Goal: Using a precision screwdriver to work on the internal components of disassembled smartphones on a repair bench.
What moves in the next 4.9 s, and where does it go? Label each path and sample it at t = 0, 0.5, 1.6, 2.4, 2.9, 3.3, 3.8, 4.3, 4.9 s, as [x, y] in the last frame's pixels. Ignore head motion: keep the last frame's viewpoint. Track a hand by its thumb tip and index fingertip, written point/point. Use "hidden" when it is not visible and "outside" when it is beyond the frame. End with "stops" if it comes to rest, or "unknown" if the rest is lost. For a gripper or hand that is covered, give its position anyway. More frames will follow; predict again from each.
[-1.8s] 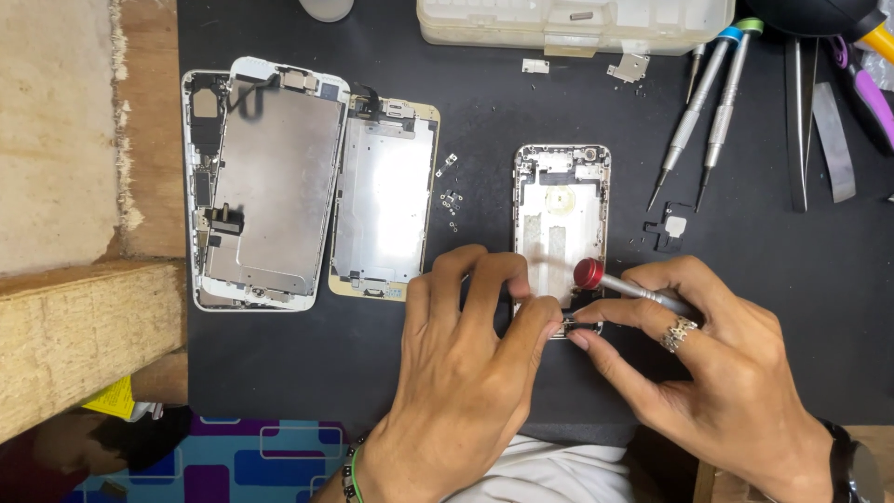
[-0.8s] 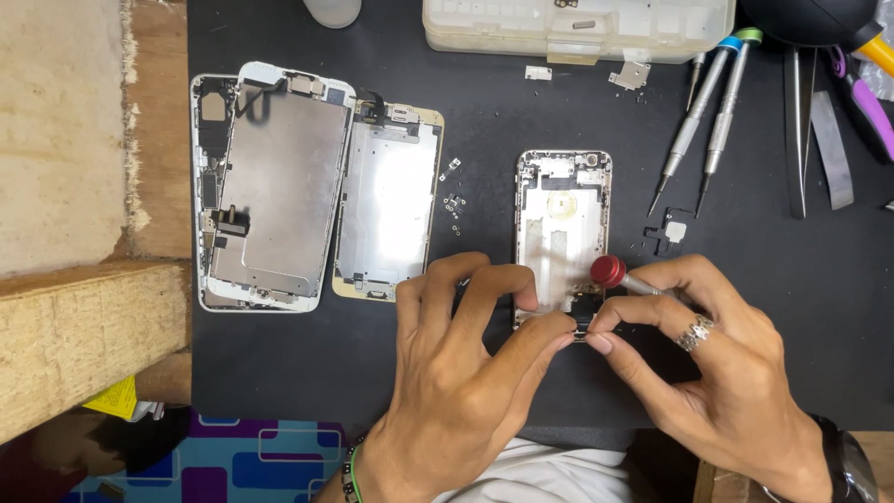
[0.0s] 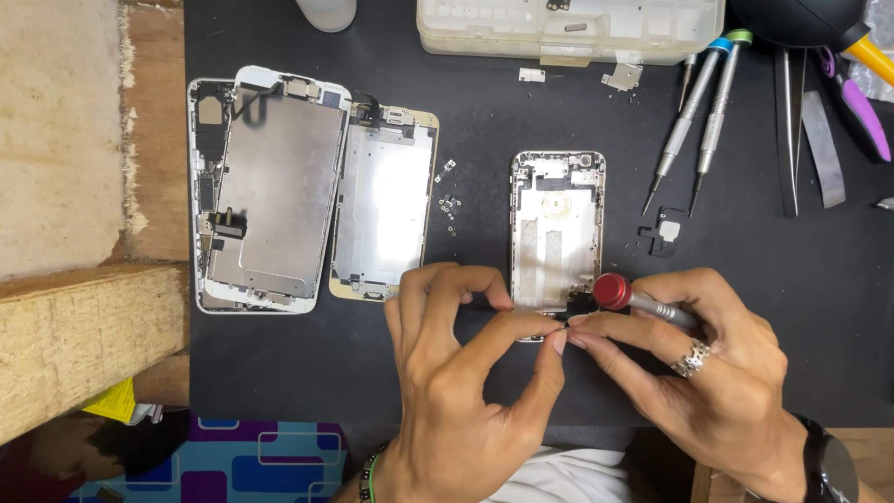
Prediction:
red-capped silver precision screwdriver: [662, 310] [661, 327] [639, 311] [651, 317] [654, 316] [639, 305] [640, 305] [642, 310] [652, 312]
left hand: [556, 331]/[552, 332] [560, 333]/[557, 335] [546, 326]/[544, 325] [543, 327]/[545, 331] [531, 325]/[541, 298] [494, 353]/[539, 324] [504, 356]/[542, 320] [520, 343]/[550, 323] [516, 345]/[546, 334]

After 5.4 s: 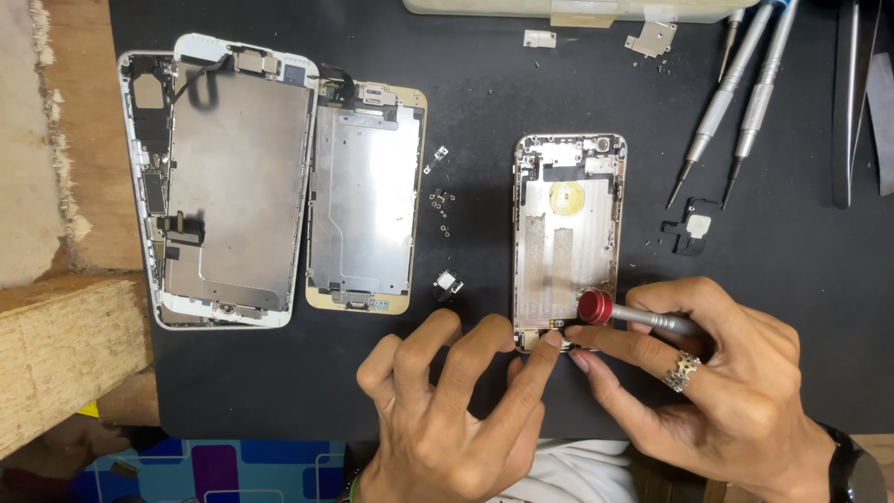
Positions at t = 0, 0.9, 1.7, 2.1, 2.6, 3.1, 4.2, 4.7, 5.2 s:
red-capped silver precision screwdriver: [652, 320] [653, 321] [654, 319] [655, 318] [671, 334] [680, 325] outside [884, 185] [875, 202]
small metal bracket: [566, 342] [570, 346] [564, 345] [564, 345] [569, 363] [578, 389] [558, 395] [562, 391] [551, 399]
left hand: [512, 359]/[549, 343] [510, 357]/[553, 350] [507, 355]/[548, 339] [507, 356]/[546, 336] [561, 361]/[556, 360] [573, 379]/[568, 398] [527, 383]/[536, 381] [531, 364]/[539, 371] [531, 365]/[537, 370]
right hand: [578, 350]/[593, 325] [572, 351]/[600, 327] [580, 339]/[599, 326] [578, 340]/[598, 324] [579, 349]/[596, 338] [596, 365]/[595, 335] outside outside [561, 394]/[564, 354]

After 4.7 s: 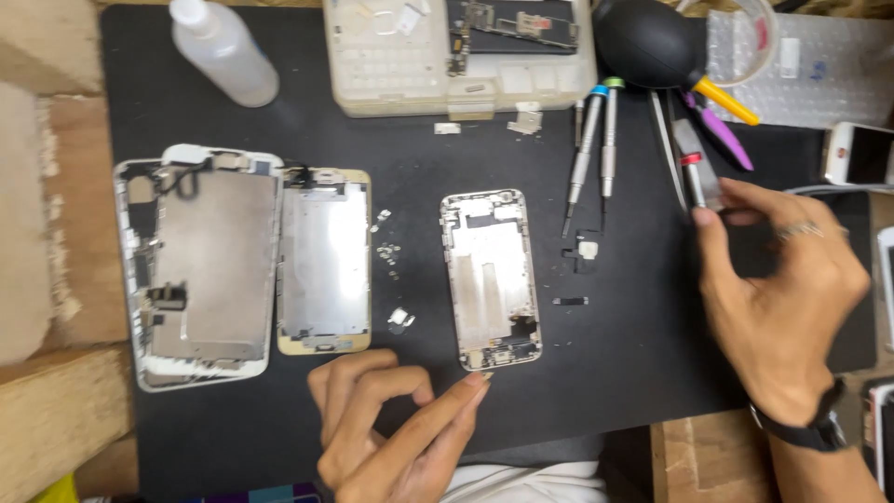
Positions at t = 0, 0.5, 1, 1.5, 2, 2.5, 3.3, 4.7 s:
small metal bracket: [487, 376] [478, 378] [489, 361] [490, 358] [492, 356] [497, 361] [489, 351] [489, 354]
left hand: [472, 371]/[475, 371] [470, 369]/[473, 370] [486, 361]/[480, 356] [491, 360]/[482, 353] [488, 358]/[484, 355] [494, 361]/[489, 362] [486, 362]/[489, 361] [468, 365]/[484, 353]
right hand: [710, 206]/[718, 190] [498, 391]/[494, 356] [510, 351]/[519, 349] [514, 352]/[508, 348] [512, 347]/[512, 346] [521, 351]/[514, 348] [509, 360]/[507, 357] [507, 354]/[512, 354]

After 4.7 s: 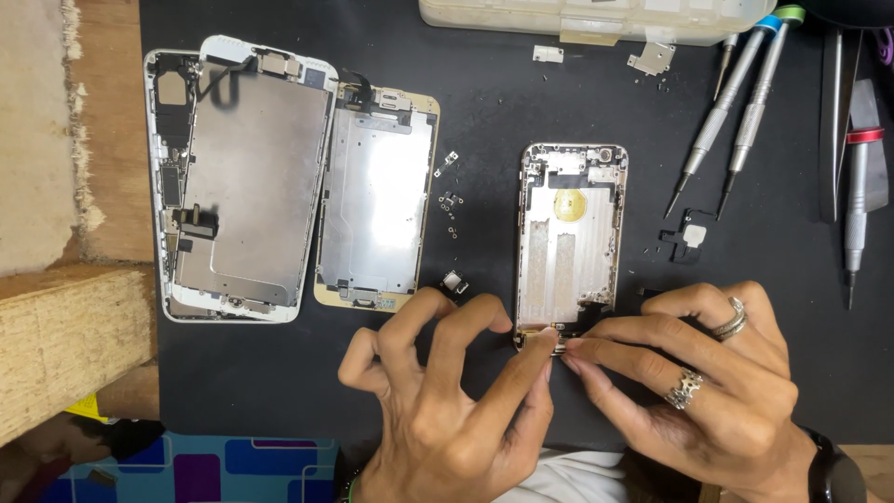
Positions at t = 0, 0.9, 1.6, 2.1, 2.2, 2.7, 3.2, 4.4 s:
red-capped silver precision screwdriver: [856, 215] [856, 215] [856, 215] [856, 215] [856, 215] [856, 215] [856, 215] outside
left hand: [527, 352]/[549, 342] [506, 360]/[554, 339] [510, 362]/[555, 341] [512, 364]/[555, 341] [511, 366]/[555, 341] [503, 365]/[554, 335] [423, 383]/[445, 366] [404, 389]/[426, 378]
right hand: [573, 346]/[580, 346] [581, 346]/[582, 335] [582, 345]/[589, 333] [581, 345]/[582, 332] [581, 344]/[582, 333] [582, 356]/[595, 337] [841, 216]/[893, 168] outside

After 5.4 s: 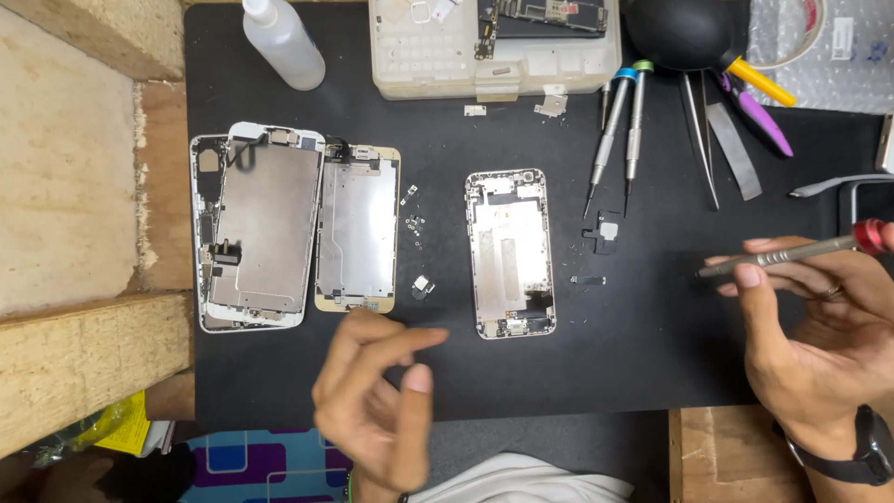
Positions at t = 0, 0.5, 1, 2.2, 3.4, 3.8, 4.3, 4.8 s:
red-capped silver precision screwdriver: [791, 254] [735, 269] [688, 312] [686, 312] [695, 301] [690, 303] [709, 318] [703, 325]
tiny screw: hidden hidden hidden hidden [600, 369] [595, 366] [584, 361] [580, 358]
left hand: [423, 368]/[439, 336] [504, 373]/[515, 320] [499, 361]/[508, 326] [494, 364]/[507, 327] [597, 367]/[589, 343] [594, 359]/[587, 348] [578, 350]/[571, 351] [575, 344]/[565, 347]
right hand: [743, 251]/[769, 268] [698, 271]/[721, 284] [651, 309]/[770, 280] [642, 312]/[779, 297] [686, 321]/[769, 244] [677, 324]/[759, 249] [687, 337]/[808, 271] [675, 345]/[801, 299]

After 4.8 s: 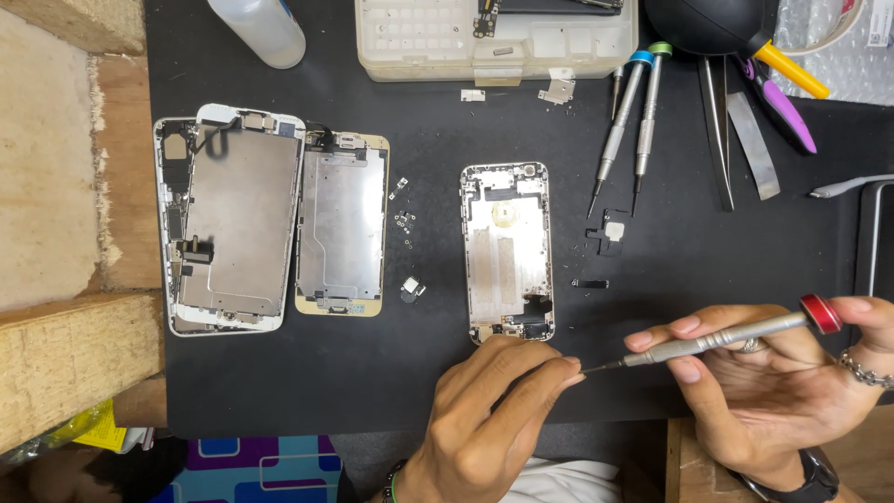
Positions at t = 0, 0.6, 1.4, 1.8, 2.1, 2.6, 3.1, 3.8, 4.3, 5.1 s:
red-capped silver precision screwdriver: [715, 340] [720, 345] [708, 328] [675, 340] [653, 346] [645, 346] [611, 359] [603, 358] [594, 350] [612, 366]
tiny screw: [581, 372] [581, 366] [573, 335] hidden hidden hidden hidden hidden hidden hidden
left hand: [577, 358]/[566, 363] [573, 354]/[569, 357] [511, 372]/[502, 341] [514, 371]/[496, 331] [512, 367]/[493, 327] [511, 365]/[496, 328] [508, 363]/[495, 332] [496, 360]/[487, 332] [496, 364]/[488, 332] [499, 369]/[491, 334]
right hand: [682, 357]/[827, 318] [678, 358]/[839, 328] [670, 329]/[698, 325] [613, 344]/[615, 352] [617, 363]/[608, 341] [644, 366]/[606, 333] [615, 366]/[586, 337] [592, 386]/[578, 339] [620, 351]/[598, 348] [647, 383]/[596, 348]

